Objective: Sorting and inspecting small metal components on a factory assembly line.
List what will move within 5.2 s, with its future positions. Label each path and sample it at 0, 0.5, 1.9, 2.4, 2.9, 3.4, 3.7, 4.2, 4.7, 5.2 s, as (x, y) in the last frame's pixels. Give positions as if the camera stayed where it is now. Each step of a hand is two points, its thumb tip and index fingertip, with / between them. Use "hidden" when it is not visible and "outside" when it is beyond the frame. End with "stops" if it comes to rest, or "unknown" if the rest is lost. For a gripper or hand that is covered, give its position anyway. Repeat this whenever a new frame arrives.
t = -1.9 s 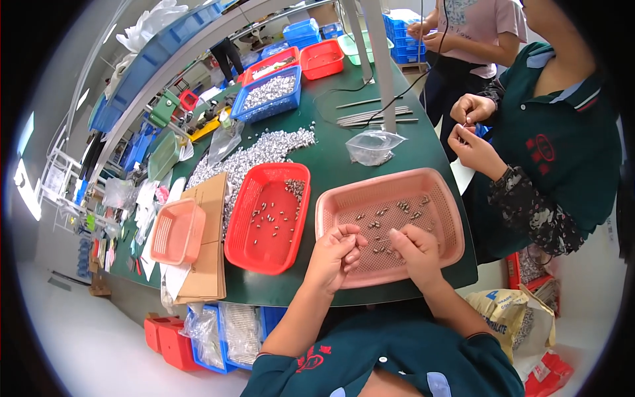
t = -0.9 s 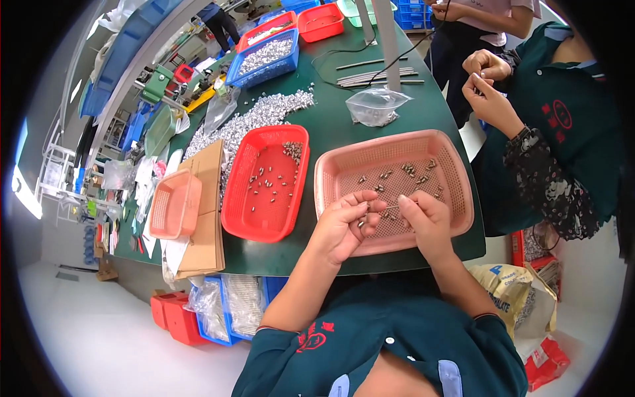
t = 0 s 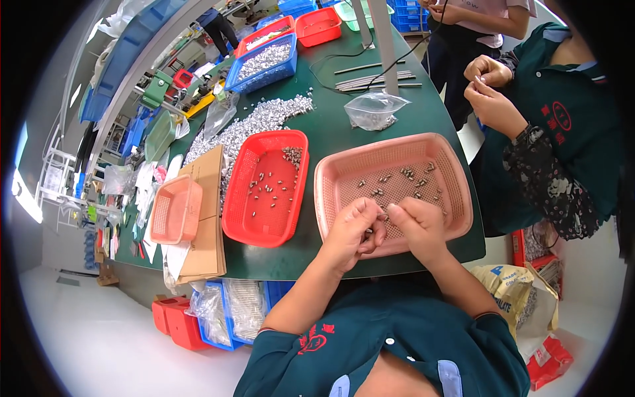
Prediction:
thin metal gauge pin: (384, 210) (404, 203) (381, 207) (384, 207) (387, 206) (387, 202) (384, 205) (397, 200) (377, 215) (385, 207)
few small metal sleeves: (368, 231) (373, 218) (373, 217) (364, 214) (354, 211) (375, 208) (378, 208) (377, 202) (363, 213) (373, 206)
left hand: (372, 202)/(379, 213) (366, 212)/(375, 214) (372, 216)/(376, 210) (296, 191)/(298, 180) (346, 194)/(357, 199) (369, 205)/(379, 201) (374, 206)/(381, 203) (370, 196)/(375, 189) (362, 204)/(366, 181) (368, 206)/(368, 178)
right hand: (393, 207)/(400, 222) (412, 194)/(414, 211) (395, 202)/(397, 216) (404, 199)/(407, 215) (399, 201)/(400, 216) (395, 198)/(398, 212) (391, 203)/(401, 212) (405, 193)/(407, 211) (386, 211)/(395, 222) (380, 219)/(391, 224)

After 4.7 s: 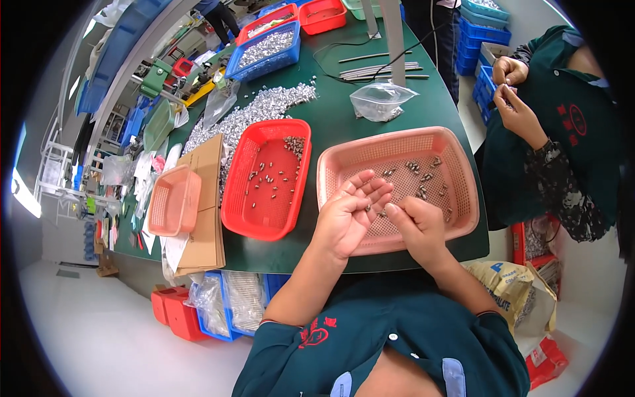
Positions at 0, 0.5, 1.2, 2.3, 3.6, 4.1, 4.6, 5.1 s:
thin metal gauge pin: (382, 210) (391, 203) (404, 193) (408, 208) hidden hidden hidden hidden
few small metal sleeves: (368, 207) (378, 201) (394, 192) (271, 183) hidden hidden hidden hidden
left hand: (367, 199)/(372, 175) (374, 202)/(374, 172) (392, 192)/(395, 191) (281, 182)/(279, 175) (394, 113)/(390, 115) (394, 107)/(385, 109) (372, 100)/(371, 101) (380, 91)/(382, 93)
right hand: (392, 207)/(401, 219) (386, 215)/(397, 221) (416, 188)/(410, 201) (413, 205)/(423, 221) (400, 226)/(410, 231) (404, 225)/(413, 231) stops

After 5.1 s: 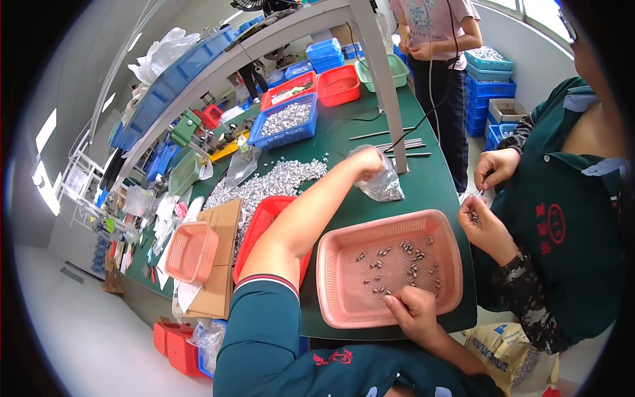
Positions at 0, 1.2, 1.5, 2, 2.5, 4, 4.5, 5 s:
left hand: (382, 170)/(384, 172) (349, 270)/(352, 294) (349, 274)/(352, 298) (351, 277)/(355, 301) (357, 278)/(357, 297) (352, 287)/(358, 284) (353, 286)/(355, 286) (358, 279)/(361, 292)
right hand: (388, 299)/(396, 304) (375, 278)/(381, 290) (364, 281)/(374, 291) (366, 286)/(375, 295) (369, 285)/(382, 292) (372, 282)/(379, 294) (367, 284)/(379, 294) (372, 281)/(375, 293)

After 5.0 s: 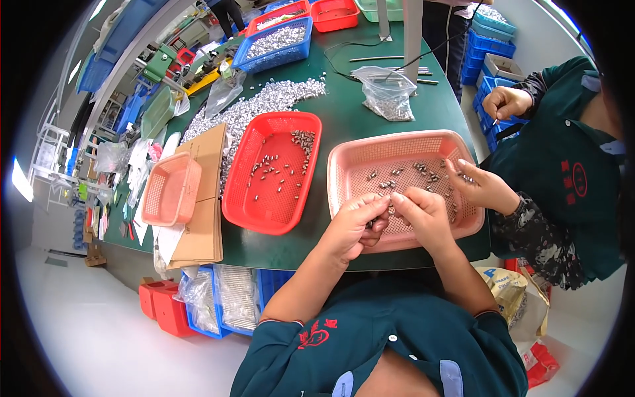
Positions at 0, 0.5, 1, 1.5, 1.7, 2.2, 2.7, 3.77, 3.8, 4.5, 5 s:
left hand: (381, 196)/(383, 211) (380, 196)/(385, 211) (375, 201)/(386, 201) (370, 196)/(379, 195) (371, 197)/(375, 198) (378, 200)/(379, 203) (370, 190)/(381, 196) (380, 198)/(382, 200) (380, 197)/(382, 200) (382, 197)/(386, 211) (374, 191)/(382, 203)
right hand: (397, 197)/(399, 212) (404, 194)/(408, 213) (406, 194)/(408, 209) (401, 195)/(403, 209) (397, 196)/(401, 209) (389, 204)/(408, 213) (411, 191)/(413, 207) (395, 196)/(404, 210) (395, 196)/(403, 210) (393, 199)/(400, 210) (412, 191)/(414, 209)

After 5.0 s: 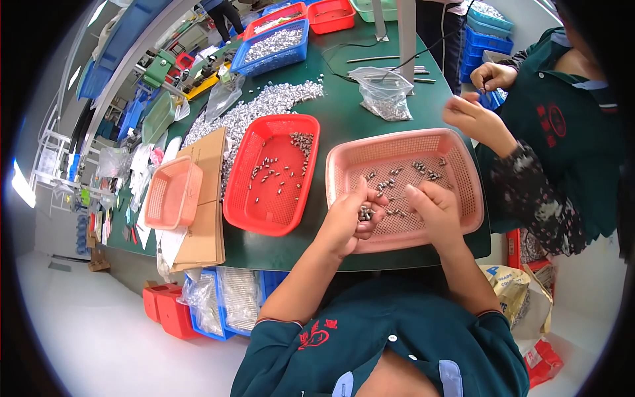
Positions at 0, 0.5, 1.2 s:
right hand: (410, 190)/(413, 208) (404, 193)/(410, 212) (396, 194)/(403, 206)

